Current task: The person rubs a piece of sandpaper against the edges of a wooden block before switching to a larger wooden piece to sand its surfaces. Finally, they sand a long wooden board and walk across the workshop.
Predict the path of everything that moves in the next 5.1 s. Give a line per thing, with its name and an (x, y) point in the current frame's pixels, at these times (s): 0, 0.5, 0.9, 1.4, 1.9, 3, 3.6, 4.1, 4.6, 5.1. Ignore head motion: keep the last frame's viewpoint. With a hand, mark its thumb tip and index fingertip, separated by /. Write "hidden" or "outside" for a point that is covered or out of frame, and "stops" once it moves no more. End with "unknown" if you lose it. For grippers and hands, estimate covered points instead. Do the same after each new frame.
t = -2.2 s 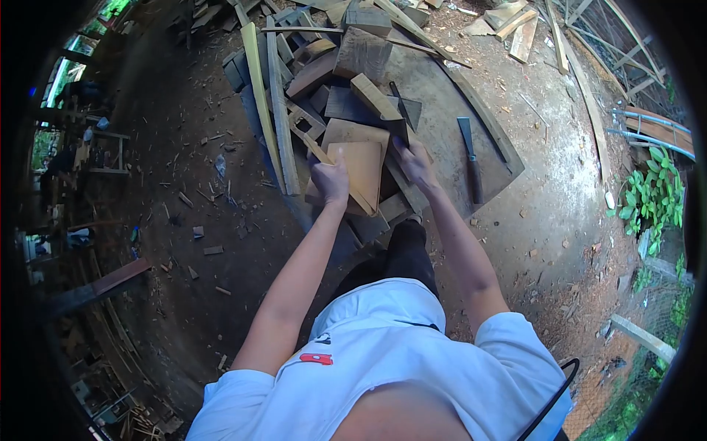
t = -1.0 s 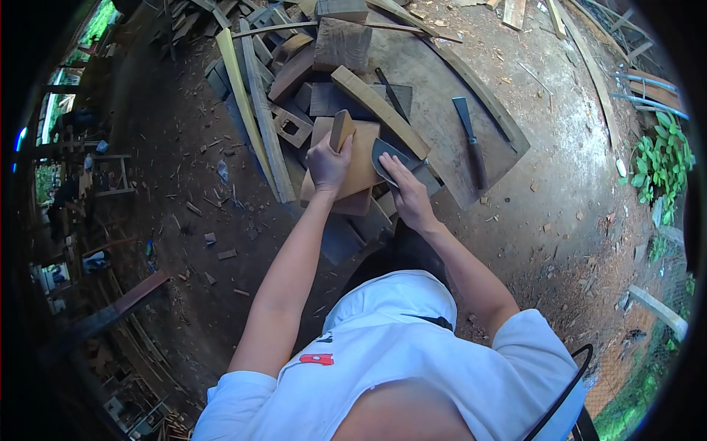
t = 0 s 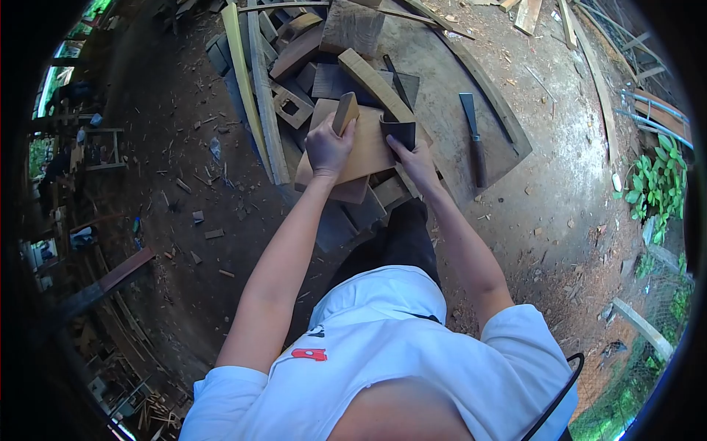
dark sandpaper sheet: (400, 135) (382, 122) (376, 112) (381, 118) (377, 117) (383, 125) (373, 120) (383, 121) (390, 118) (392, 121)
left hand: (354, 120)/(343, 115) (353, 122)/(343, 116) (354, 117)/(342, 116) (353, 120)/(342, 114) (352, 117)/(340, 112) (353, 122)/(343, 117) (355, 119)/(344, 115) (362, 125)/(350, 118) stops
right hand: (388, 142)/(385, 142) (383, 138)/(377, 115) (386, 138)/(374, 114) (379, 124)/(377, 114) (376, 126)/(372, 111) (383, 141)/(381, 124) (388, 131)/(375, 107) (385, 126)/(372, 112) (395, 130)/(379, 114) (395, 128)/(386, 118)

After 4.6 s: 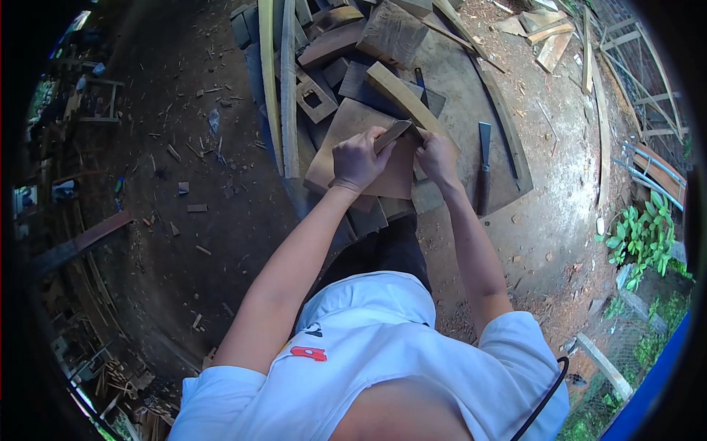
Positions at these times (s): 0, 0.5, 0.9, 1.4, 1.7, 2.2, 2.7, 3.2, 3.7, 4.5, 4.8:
dark sandpaper sheet: (416, 136) (419, 140) (422, 141) (418, 138) (424, 165) (426, 157) (416, 221) (393, 186) (371, 167) (375, 176) (363, 168)
angular light wooden workpiece: (386, 162) (384, 165) (386, 165) (384, 165) (385, 164) (387, 165) (381, 161) (352, 169) (342, 164) (339, 161) (336, 163)
left hand: (392, 143)/(383, 134) (393, 142)/(380, 133) (395, 145)/(383, 134) (393, 141)/(384, 130) (395, 141)/(386, 127) (394, 141)/(384, 125) (391, 136)/(380, 123) (342, 134)/(317, 115) (364, 187)/(347, 153) stops
right hand: (418, 148)/(406, 129) (420, 148)/(414, 136) (416, 142)/(419, 149) (413, 144)/(415, 132) (415, 175)/(418, 160) (415, 169)/(418, 151) (414, 226)/(416, 205) (392, 201)/(392, 181) (376, 192)/(365, 165) (381, 203)/(365, 176) (370, 191)/(350, 163)

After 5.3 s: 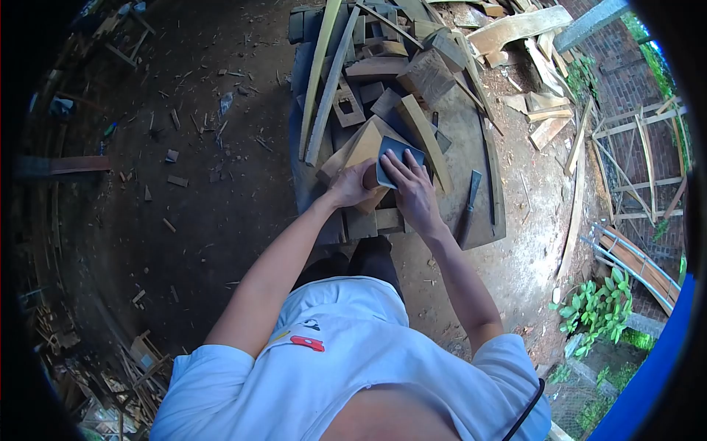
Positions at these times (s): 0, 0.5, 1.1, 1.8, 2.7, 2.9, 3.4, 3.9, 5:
dark sandpaper sheet: (398, 162) (401, 167) (400, 155) (392, 144) (405, 181) (397, 143) (428, 190) (407, 167) (430, 179)
angular light wooden workpiece: (367, 161) (373, 161) (372, 162) (371, 165) (379, 158) (374, 158) (386, 161) (386, 158) (393, 158)
left hand: (375, 190)/(381, 159) (369, 189)/(381, 160) (371, 188)/(381, 162) (374, 187)/(383, 161) (390, 175)/(385, 160) (389, 179)/(385, 162) stops
right hand: (401, 187)/(384, 156) (402, 194)/(390, 159) (401, 178)/(388, 146) (390, 164)/(383, 138) (404, 203)/(392, 174) (396, 176)/(386, 146) (420, 219)/(416, 188) (407, 181)/(408, 160) (425, 179)/(419, 180)

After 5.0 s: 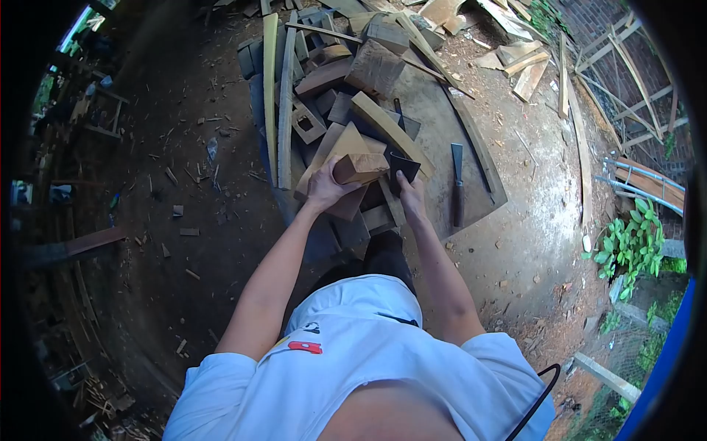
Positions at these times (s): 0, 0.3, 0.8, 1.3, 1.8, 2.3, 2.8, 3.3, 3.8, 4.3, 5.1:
dark sandpaper sheet: (403, 168) (397, 169) (368, 161) (364, 174) (363, 151) (358, 156) (360, 161) (374, 201) (404, 188) (362, 142) (369, 183)
angular light wooden workpiece: (356, 160) (357, 161) (334, 179) (338, 188) (341, 185) (337, 185) (337, 188) (336, 184) (335, 170) (326, 171) (343, 169)
left hand: (361, 185)/(345, 158) (360, 187)/(344, 161) (355, 186)/(329, 171) (334, 146)/(343, 137) (333, 149)/(338, 140) (331, 149)/(337, 142) (327, 147)/(340, 145) (334, 146)/(342, 142) (367, 150)/(348, 141) (335, 142)/(347, 133) (341, 141)/(348, 127)
right hand: (398, 169)/(393, 171) (388, 175)/(387, 168) (363, 162)/(358, 170) (360, 177)/(361, 159) (358, 158)/(354, 145) (356, 163)/(355, 152) (357, 173)/(356, 154) (368, 202)/(365, 193) (395, 200)/(396, 198) (353, 168)/(356, 134) (368, 205)/(370, 172)

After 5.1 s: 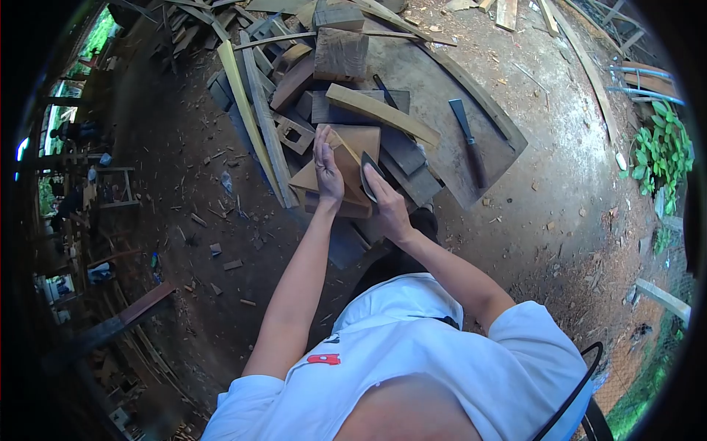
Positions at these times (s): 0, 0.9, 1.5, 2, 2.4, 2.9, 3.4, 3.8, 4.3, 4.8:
dark sandpaper sheet: (370, 176) (377, 198) (379, 201) (402, 184) (370, 168) (371, 152) (362, 146) (364, 147) (335, 153) (378, 131)
angular light wooden workpiece: (338, 172) (341, 170) (338, 173) (340, 175) (340, 171) (349, 151) (338, 152) (338, 153) (336, 179) (343, 167)
left hand: (325, 145)/(328, 127) (321, 145)/(329, 129) (320, 148)/(318, 132) (342, 170)/(312, 143) (346, 148)/(331, 138) (351, 181)/(341, 125) (340, 164)/(329, 123) (339, 163)/(329, 123) (338, 161)/(319, 132) (345, 171)/(320, 129)
right hand: (377, 198)/(366, 166) (378, 214)/(371, 184) (389, 218)/(374, 193) (404, 208)/(398, 180) (375, 191)/(367, 169) (370, 168)/(371, 149) (368, 163)/(364, 144) (368, 166)/(365, 145) (342, 169)/(340, 155) (371, 134)/(365, 135)

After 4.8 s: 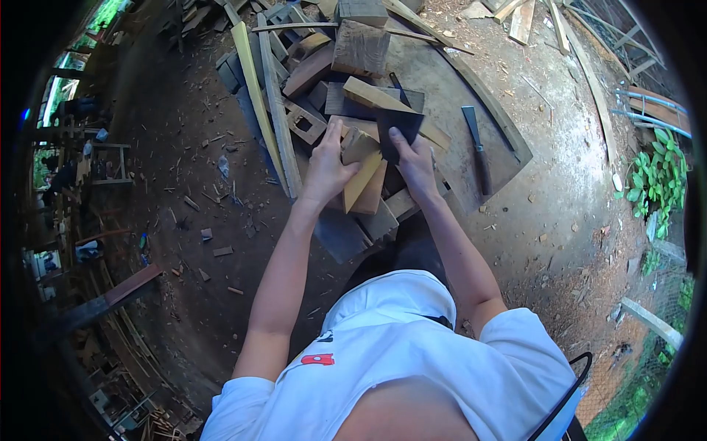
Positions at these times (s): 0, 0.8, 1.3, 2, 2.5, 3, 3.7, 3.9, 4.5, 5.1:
dark sandpaper sheet: (398, 129) (377, 134) (387, 148) (385, 145) (380, 141) (389, 145) (384, 137) (372, 135) (387, 137) (367, 126)
left hand: (360, 165)/(339, 120) (361, 167)/(357, 122) (363, 166)/(356, 118) (361, 164)/(352, 118) (363, 161)/(354, 116) (365, 163)/(348, 121) (368, 163)/(336, 127) (371, 163)/(340, 129) (367, 162)/(341, 130) (376, 167)/(340, 132)
right hand: (391, 131)/(384, 131) (386, 161)/(379, 132) (391, 168)/(388, 141) (391, 166)/(385, 142) (388, 169)/(382, 135) (394, 173)/(387, 139) (390, 159)/(382, 132) (381, 161)/(370, 127) (392, 161)/(382, 136) (386, 152)/(370, 124)

